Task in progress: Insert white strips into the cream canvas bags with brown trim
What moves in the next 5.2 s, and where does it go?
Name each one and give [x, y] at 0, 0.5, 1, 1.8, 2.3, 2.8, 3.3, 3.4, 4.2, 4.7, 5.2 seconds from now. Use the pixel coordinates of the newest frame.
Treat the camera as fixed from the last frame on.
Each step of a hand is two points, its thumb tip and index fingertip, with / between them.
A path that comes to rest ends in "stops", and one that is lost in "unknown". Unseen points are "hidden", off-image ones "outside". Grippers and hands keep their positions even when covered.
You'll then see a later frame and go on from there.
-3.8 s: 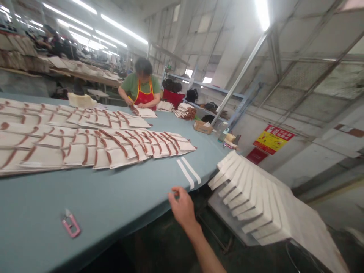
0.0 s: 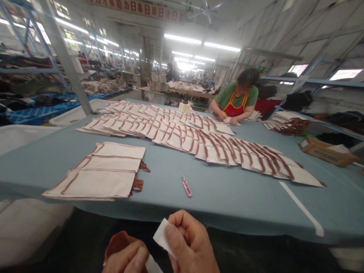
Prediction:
white fabric strip: [164, 236] [165, 248] [156, 268] [148, 272] outside [155, 263] [163, 256] [164, 255] outside outside outside
right hand: [164, 222]/[162, 239] [163, 233]/[168, 250] [157, 252]/[157, 266] [148, 252]/[156, 268] [147, 256]/[155, 267] [161, 258]/[160, 242] [169, 250]/[161, 248] [171, 249]/[161, 253] outside outside outside

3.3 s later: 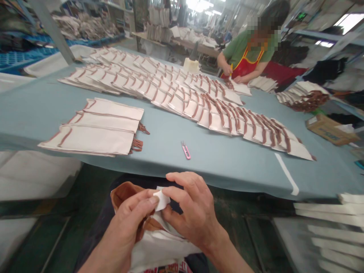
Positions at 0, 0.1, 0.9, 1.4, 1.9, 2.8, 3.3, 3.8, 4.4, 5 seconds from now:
white fabric strip: [162, 201] [163, 200] [161, 232] [157, 240] [167, 234] [158, 214] [166, 214] [168, 214] [164, 217] [150, 244]
cream canvas bag with brown trim: [153, 237] [154, 236] [143, 233] [136, 249] [142, 230] [140, 234] [145, 232] [151, 223] [141, 216] [131, 230]
right hand: [167, 196]/[160, 195] [169, 196]/[160, 198] [159, 221]/[163, 231] [155, 231]/[158, 238] [170, 220]/[174, 235] [157, 201]/[155, 214] [161, 200]/[159, 214] [164, 204]/[163, 214] [156, 210]/[159, 223] [138, 218]/[152, 229]

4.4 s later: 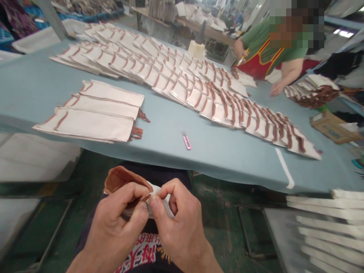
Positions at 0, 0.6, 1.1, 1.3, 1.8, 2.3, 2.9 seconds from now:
white fabric strip: [162, 203] [148, 227] [146, 226] [144, 238] [147, 242] [147, 235] [152, 236]
cream canvas bag with brown trim: [139, 201] [130, 214] [130, 227] [131, 233] [139, 222] [146, 221] [145, 221]
left hand: [145, 198]/[151, 208] [138, 208]/[140, 224] [130, 197]/[132, 210] [131, 202]/[135, 217] [130, 206]/[140, 218] unknown
right hand: [154, 196]/[157, 208] [136, 203]/[150, 213] [154, 182]/[154, 187] [148, 203]/[138, 183] [149, 214]/[152, 213] [143, 208]/[150, 204] [158, 207]/[157, 210]

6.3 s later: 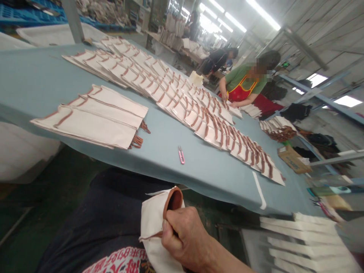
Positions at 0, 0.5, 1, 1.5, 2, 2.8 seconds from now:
white fabric strip: [158, 193] [159, 191] [166, 204] [173, 221] [164, 231] [168, 237]
cream canvas bag with brown trim: [158, 227] [157, 239] [175, 242] [194, 226] [183, 223] [173, 224]
right hand: [166, 226]/[175, 235] [157, 218]/[167, 228] [197, 253]/[239, 272] [225, 214]/[234, 231] [204, 200]/[214, 219] [195, 206]/[179, 220]

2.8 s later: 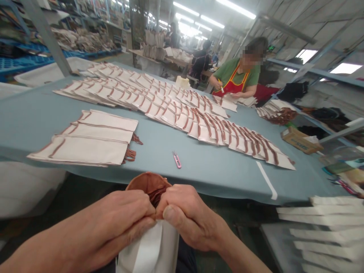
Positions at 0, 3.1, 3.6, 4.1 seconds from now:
cream canvas bag with brown trim: [82, 151] [82, 151] [90, 154] [95, 132]

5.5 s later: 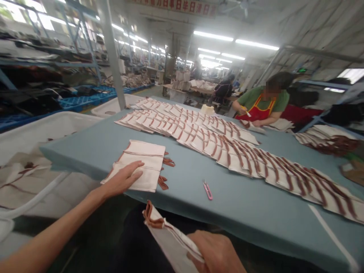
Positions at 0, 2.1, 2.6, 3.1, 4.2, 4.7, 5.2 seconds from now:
cream canvas bag with brown trim: [173, 246] hidden hidden [187, 272] [164, 233] [167, 239] [171, 265]
right hand: [194, 255]/[191, 254] [144, 179]/[142, 181] [130, 204]/[123, 228] [186, 208]/[176, 223] [190, 234]/[193, 238] [185, 232]/[188, 233] [173, 238]/[182, 253]

